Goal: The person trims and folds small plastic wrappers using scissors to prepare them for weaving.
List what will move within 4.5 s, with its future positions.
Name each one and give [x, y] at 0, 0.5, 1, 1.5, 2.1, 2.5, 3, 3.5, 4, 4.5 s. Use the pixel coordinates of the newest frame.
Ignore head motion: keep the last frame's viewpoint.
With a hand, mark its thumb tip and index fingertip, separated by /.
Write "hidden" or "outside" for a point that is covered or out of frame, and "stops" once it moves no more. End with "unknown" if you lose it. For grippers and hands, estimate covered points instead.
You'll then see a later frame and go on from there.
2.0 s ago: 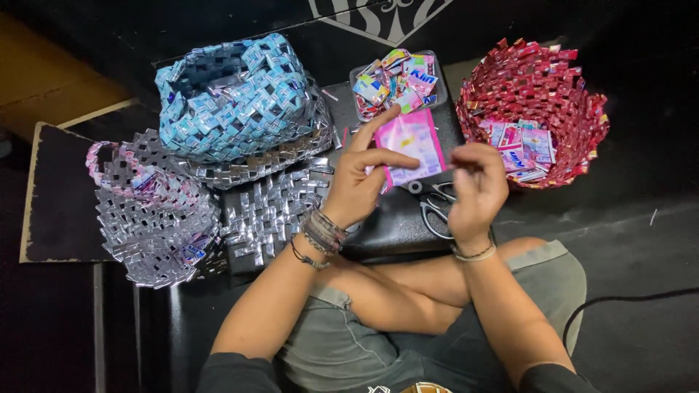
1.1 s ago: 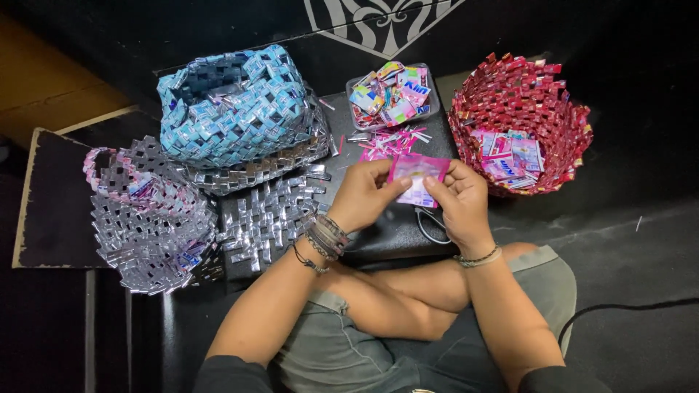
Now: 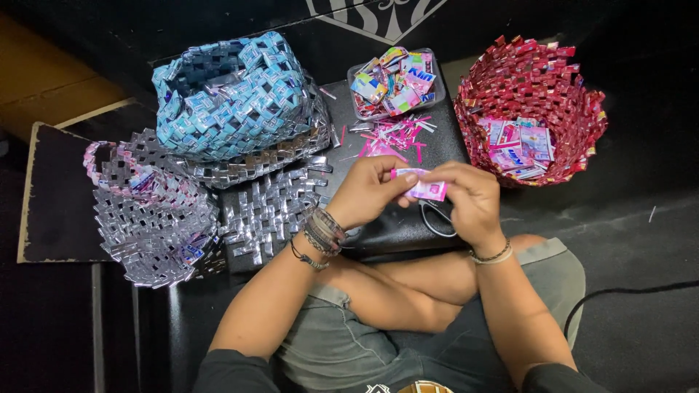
pink plastic wrapper: [422, 184] [423, 185] [424, 185] [422, 184] [421, 182] [420, 178] [418, 178] [423, 178] [419, 176] [409, 165]
left hand: [411, 179]/[414, 177] [414, 182]/[418, 177] [412, 178]/[416, 178] [408, 172]/[417, 175] [407, 173]/[415, 171] [403, 165]/[411, 164] [416, 168]/[416, 164] [413, 167]/[418, 165] [404, 160]/[413, 160] [392, 153]/[398, 159]
right hand: [444, 181]/[420, 181] [425, 173]/[426, 172] [423, 173]/[426, 171] [426, 173]/[432, 173] [434, 171]/[438, 173] [441, 167]/[444, 171] [430, 168]/[434, 171] [432, 169]/[436, 173] [434, 165]/[438, 169] [419, 184]/[414, 155]

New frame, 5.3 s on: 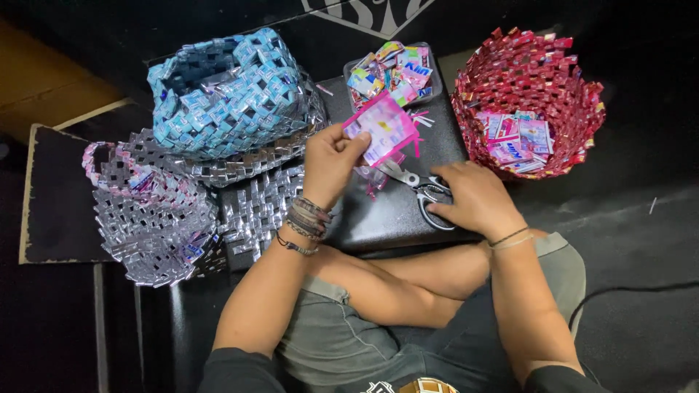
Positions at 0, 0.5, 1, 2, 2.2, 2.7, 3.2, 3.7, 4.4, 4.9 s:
pink plastic wrapper: [381, 129] [364, 119] [338, 106] [384, 132] [384, 133] [387, 137] [392, 140] [389, 141] [394, 149] [391, 156]
left hand: [364, 134]/[362, 138] [358, 131]/[359, 134] [327, 120]/[339, 137] [375, 146]/[376, 159] [375, 146]/[376, 159] [376, 149]/[377, 162] [380, 154]/[382, 164] [372, 137]/[376, 152] [377, 142]/[382, 156] [380, 145]/[385, 157]
right hand: [431, 208]/[435, 174] [435, 208]/[437, 174] [436, 200]/[427, 167] [427, 212]/[424, 175] [427, 209]/[424, 174] [425, 207]/[421, 173] stops

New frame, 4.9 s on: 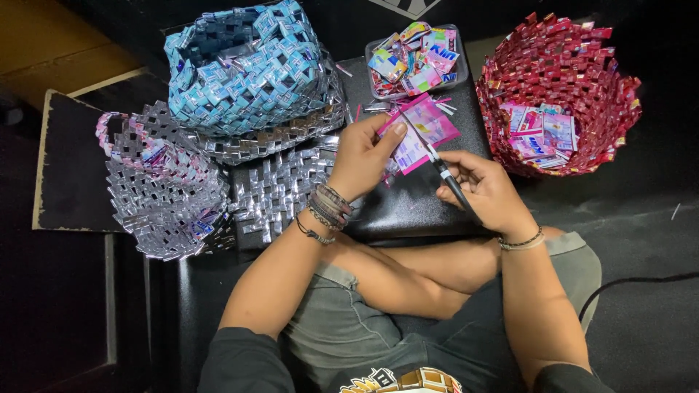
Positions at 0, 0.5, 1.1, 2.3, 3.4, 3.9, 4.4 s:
pink plastic wrapper: [411, 140] [385, 133] [388, 126] [441, 153] [444, 150] [403, 121] [386, 111]
black and white scissors: [440, 166] [441, 160] [430, 165] [442, 190] [442, 190] [442, 190] [432, 160]
left hand: [400, 127]/[403, 140] [371, 114]/[375, 127] [381, 122]/[379, 128] [423, 153]/[425, 148] [431, 159]/[440, 161] [405, 121]/[416, 132] [387, 120]/[401, 123]
right hand: [436, 192]/[436, 155] [439, 188]/[445, 156] [442, 183]/[444, 159] [444, 155]/[452, 152] [441, 165]/[433, 173] [428, 185]/[420, 165] [447, 182]/[446, 150]

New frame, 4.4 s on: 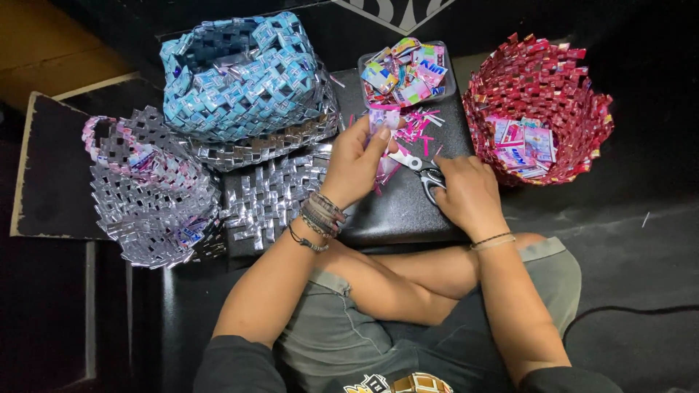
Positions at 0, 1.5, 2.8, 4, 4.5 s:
pink plastic wrapper: [383, 123] [404, 156] [409, 160] [404, 146] [430, 174]
black and white scissors: [424, 170] [444, 181] [444, 181] [469, 155] [466, 147]
left hand: [385, 132]/[397, 135] [409, 165]/[390, 184] [412, 171]/[390, 183] [401, 146]/[421, 156] [421, 166]/[442, 170]
right hand: [438, 192]/[437, 160] [446, 218]/[441, 173] [445, 213]/[441, 176] [472, 176]/[454, 144] [446, 170]/[460, 142]

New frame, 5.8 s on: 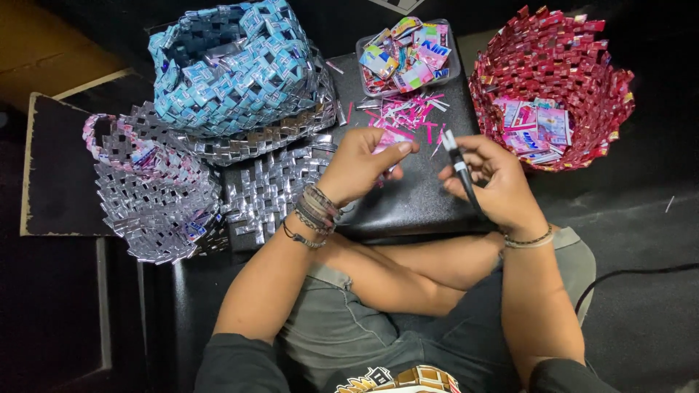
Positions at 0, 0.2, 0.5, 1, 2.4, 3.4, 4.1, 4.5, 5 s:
pink plastic wrapper: [394, 143] [394, 147] [390, 150] [392, 150] [391, 145] [450, 148] [445, 153] [462, 156] [435, 167]
black and white scissors: [457, 159] [444, 171] [442, 176] [442, 175] [434, 169] [437, 176] stops
left hand: [408, 147]/[395, 163] [410, 156]/[394, 172] [406, 159]/[392, 173] [408, 160]/[395, 175] [405, 155]/[395, 169] [419, 159]/[417, 142] [431, 149]/[433, 145] [457, 163]/[458, 147] [433, 154]/[435, 148]
right hand: [443, 184]/[451, 141] [441, 209]/[438, 163] [443, 211]/[437, 171] [443, 209]/[438, 171] [439, 201]/[448, 160] [460, 153]/[445, 164] [433, 162]/[451, 138] [468, 151]/[474, 137] [446, 169]/[440, 179]

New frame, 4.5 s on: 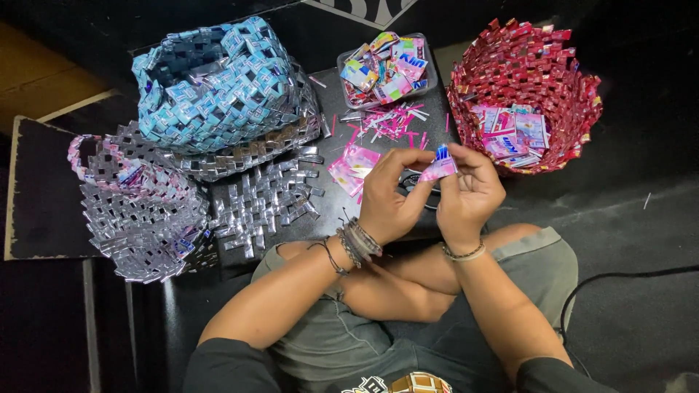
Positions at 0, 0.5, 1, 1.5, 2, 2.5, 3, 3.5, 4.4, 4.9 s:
pink plastic wrapper: [439, 165] [414, 176] [425, 189] [415, 190] [417, 176] [423, 164] [418, 155] [432, 155] [430, 158] [433, 160]
left hand: [434, 172]/[433, 156] [412, 164]/[413, 158] [413, 178]/[415, 191] [405, 172]/[406, 190] [409, 168]/[407, 164] [417, 166]/[409, 166] [409, 157]/[409, 160] [430, 169]/[419, 174] [423, 169]/[421, 169] [422, 171]/[422, 167]
right hand: [445, 159]/[450, 146] [425, 177]/[420, 187] [431, 178]/[424, 168] [431, 179]/[418, 151] [424, 170]/[425, 146] [426, 165]/[429, 138] [422, 167]/[427, 141] [437, 159]/[461, 131] [441, 166]/[449, 136] [446, 161]/[457, 139]

